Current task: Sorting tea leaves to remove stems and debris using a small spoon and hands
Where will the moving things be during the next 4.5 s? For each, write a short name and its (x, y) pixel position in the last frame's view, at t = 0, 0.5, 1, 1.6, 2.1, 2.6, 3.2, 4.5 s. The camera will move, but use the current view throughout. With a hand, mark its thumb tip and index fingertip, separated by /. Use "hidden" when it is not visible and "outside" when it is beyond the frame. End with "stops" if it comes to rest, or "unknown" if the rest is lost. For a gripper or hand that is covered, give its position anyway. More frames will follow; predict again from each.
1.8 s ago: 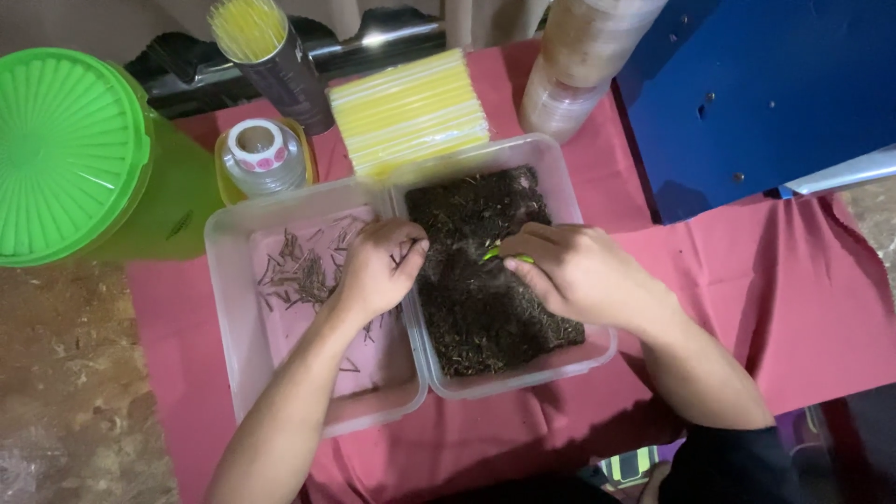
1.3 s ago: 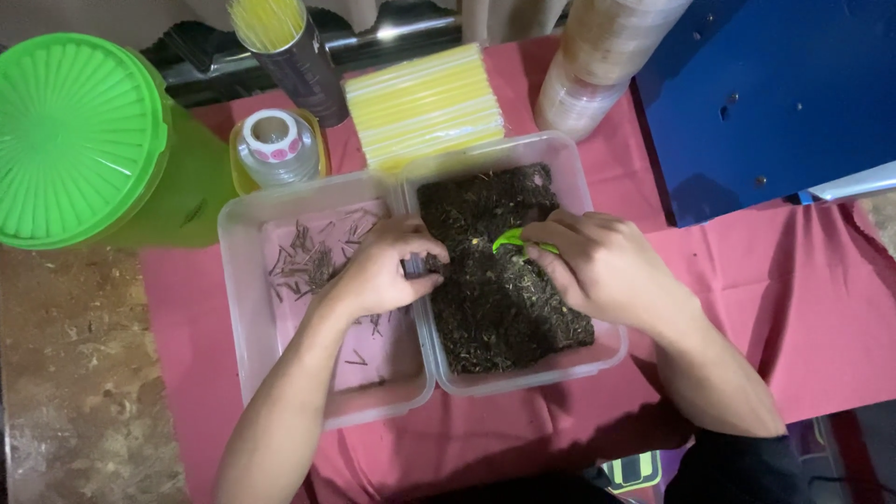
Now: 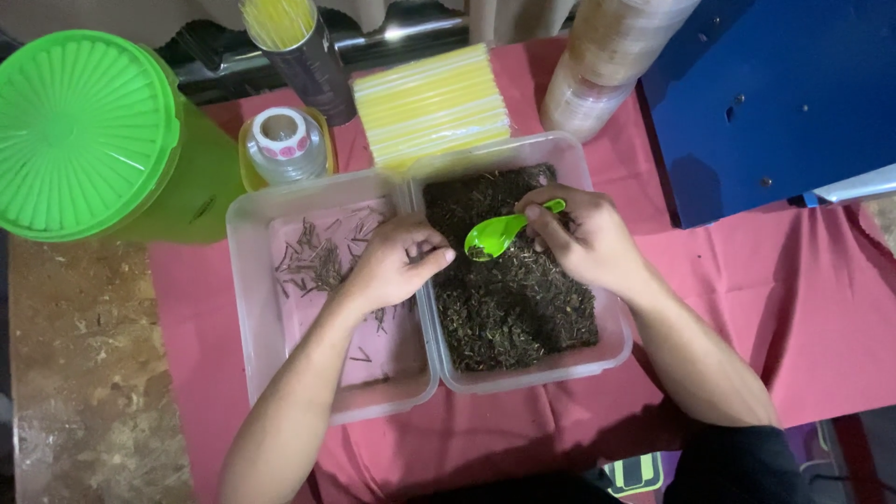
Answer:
small green plastic spoon: (503, 231) (485, 242) (510, 203) (529, 220) (522, 225) (495, 283) (531, 242) (491, 253)
left hand: (449, 257)/(446, 252) (457, 257)/(443, 255) (448, 257)/(446, 252) (439, 244)/(441, 234) (358, 298)/(357, 298) (438, 274)/(423, 281) (431, 272)/(412, 267) (430, 260)/(422, 260)
right hand: (531, 208)/(518, 209) (509, 229)/(500, 223) (534, 218)/(525, 208) (542, 220)/(535, 212) (536, 229)/(529, 222) (503, 256)/(500, 257) (550, 215)/(546, 223) (489, 231)/(491, 230)

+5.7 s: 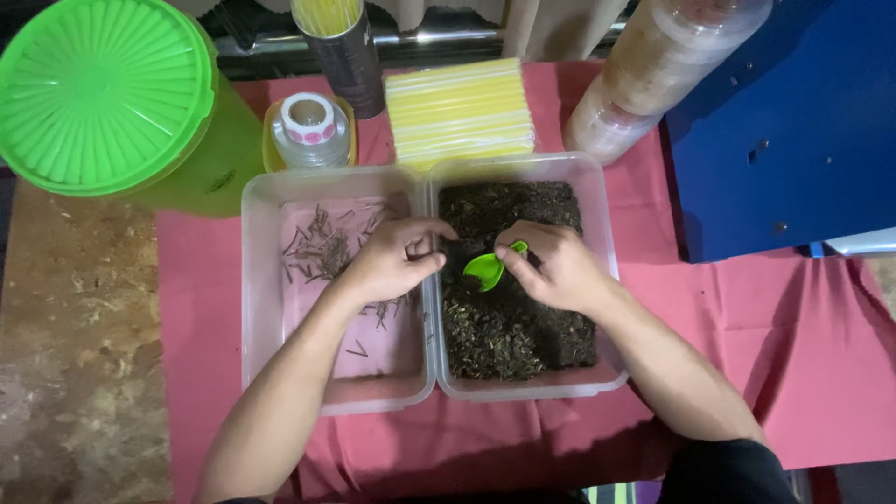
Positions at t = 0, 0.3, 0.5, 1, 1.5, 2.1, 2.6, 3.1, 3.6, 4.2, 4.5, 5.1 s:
small green plastic spoon: (490, 267) (489, 257) (489, 259) (488, 253) (487, 251) (490, 241) (490, 245) (492, 252) (502, 225) (515, 218) (513, 217) (523, 206)
left hand: (439, 261)/(454, 244) (447, 268)/(454, 259) (447, 271)/(454, 261) (449, 262)/(454, 257) (458, 268)/(450, 264) (446, 269)/(450, 261) (391, 282)/(392, 290) (415, 267)/(411, 269) (439, 246)/(432, 238) (437, 232)/(447, 180) (446, 262)/(451, 209) (448, 251)/(455, 225)
right hand: (499, 246)/(493, 251) (504, 234)/(497, 237) (498, 236)/(495, 237) (510, 225)/(504, 233) (504, 231)/(498, 233) (508, 255)/(502, 247) (507, 254)/(502, 247) (509, 248)/(503, 248) (509, 233)/(505, 227) (523, 217)/(524, 207) (529, 216)/(530, 211) (538, 215)/(538, 208)

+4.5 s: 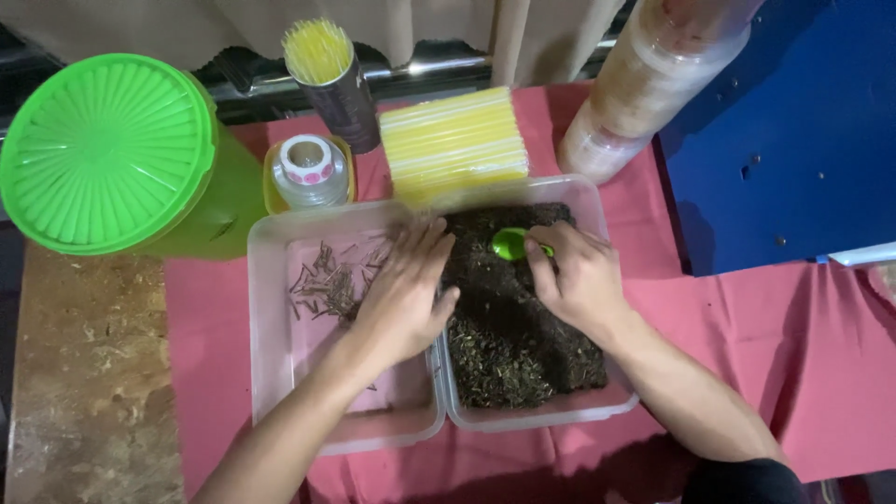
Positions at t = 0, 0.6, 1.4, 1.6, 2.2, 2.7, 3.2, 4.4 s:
small green plastic spoon: (514, 244) (523, 233) (525, 267) (560, 238) (551, 272) (559, 260) (560, 273) (548, 266)
left hand: (451, 292)/(452, 239) (451, 281)/(458, 254) (449, 283)/(458, 259) (447, 282)/(458, 259) (449, 284)/(458, 260) (450, 286)/(459, 259) (448, 285)/(458, 260) (472, 296)/(472, 272)
right hand: (529, 243)/(530, 237) (538, 241)/(538, 233) (532, 284)/(533, 277) (566, 256)/(570, 244) (547, 272)/(540, 281) (571, 280)/(571, 266) (550, 284)/(556, 277) (542, 267)/(538, 263)

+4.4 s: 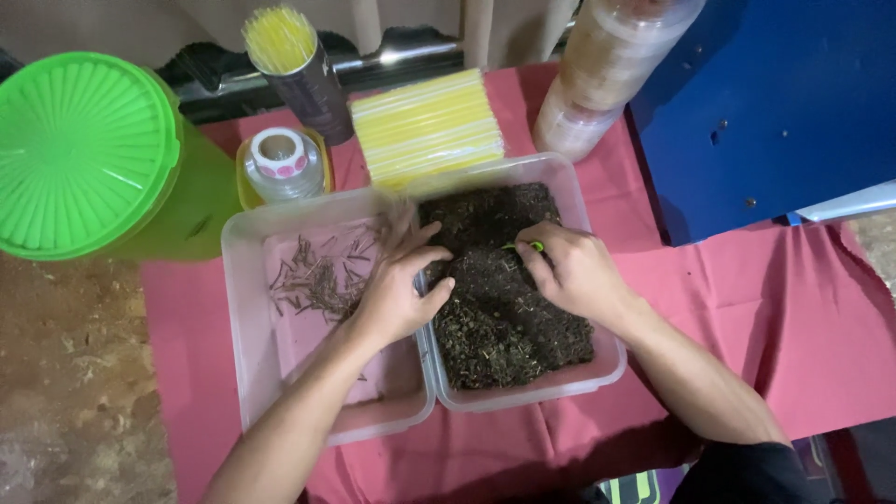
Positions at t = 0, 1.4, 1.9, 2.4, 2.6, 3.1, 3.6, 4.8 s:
left hand: (453, 280)/(452, 256) (454, 262)/(443, 267) (447, 258)/(437, 265) (443, 251)/(443, 249) (434, 272)/(436, 262) (452, 289)/(451, 282) (447, 273)/(448, 274) (452, 274)/(450, 272)
right hand: (521, 246)/(517, 243) (526, 255)/(524, 256) (534, 259)/(532, 259) stops

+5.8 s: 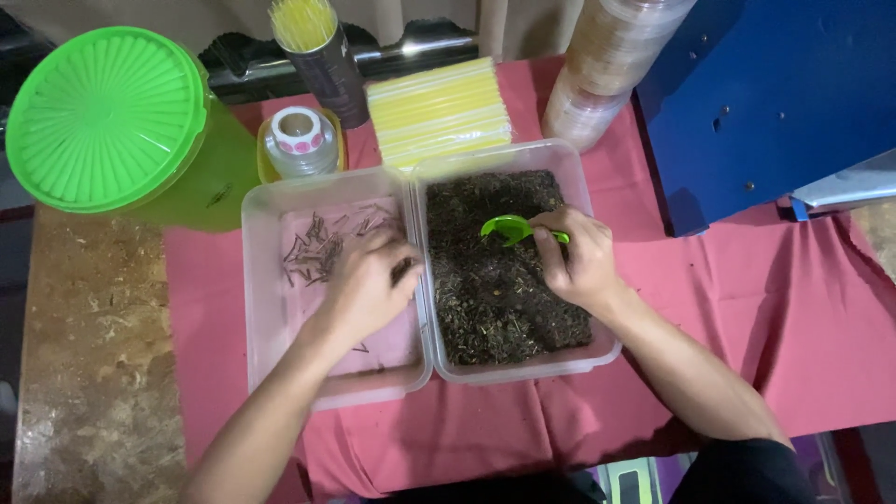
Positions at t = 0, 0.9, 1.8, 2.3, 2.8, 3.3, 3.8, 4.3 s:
small green plastic spoon: (515, 230) (516, 229) (513, 231) (513, 231) (518, 226) (545, 191) (543, 218) (531, 219)
left hand: (418, 272)/(416, 263) (476, 252)/(470, 245) (464, 239)/(471, 237) (458, 246)/(469, 239) (377, 287)/(382, 282) (446, 261)/(446, 251) (449, 255)/(452, 234) (464, 253)/(468, 240)
right hand: (540, 226)/(530, 224) (534, 228)/(528, 227) (530, 232)/(526, 231) (530, 233)/(526, 232) (546, 220)/(535, 218) (552, 206)/(549, 204) (531, 218)/(528, 208) (524, 216)/(520, 208)

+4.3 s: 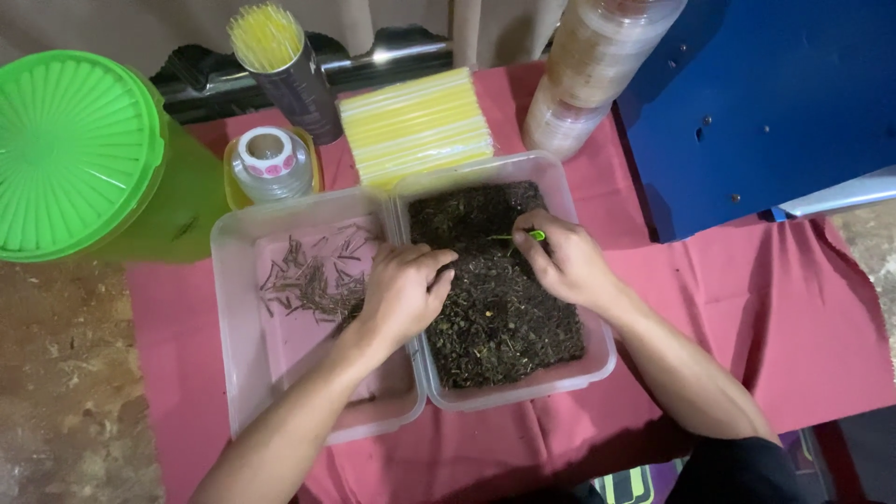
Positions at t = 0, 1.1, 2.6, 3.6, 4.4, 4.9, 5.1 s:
small green plastic spoon: (519, 237) (512, 235) (508, 234) (513, 241) (513, 235) (523, 218) (546, 231)
left hand: (453, 274)/(456, 259) (463, 275)/(452, 269) (445, 255)/(448, 256) (378, 300)/(374, 292) (469, 291)/(467, 292) (453, 261)/(457, 259) (451, 264)/(457, 261)
right hand: (511, 234)/(507, 225) (517, 233)/(514, 224) (514, 237)/(510, 228) (523, 242)/(520, 238) (528, 232)/(523, 231) (539, 228)/(536, 222) (558, 229)/(560, 223)

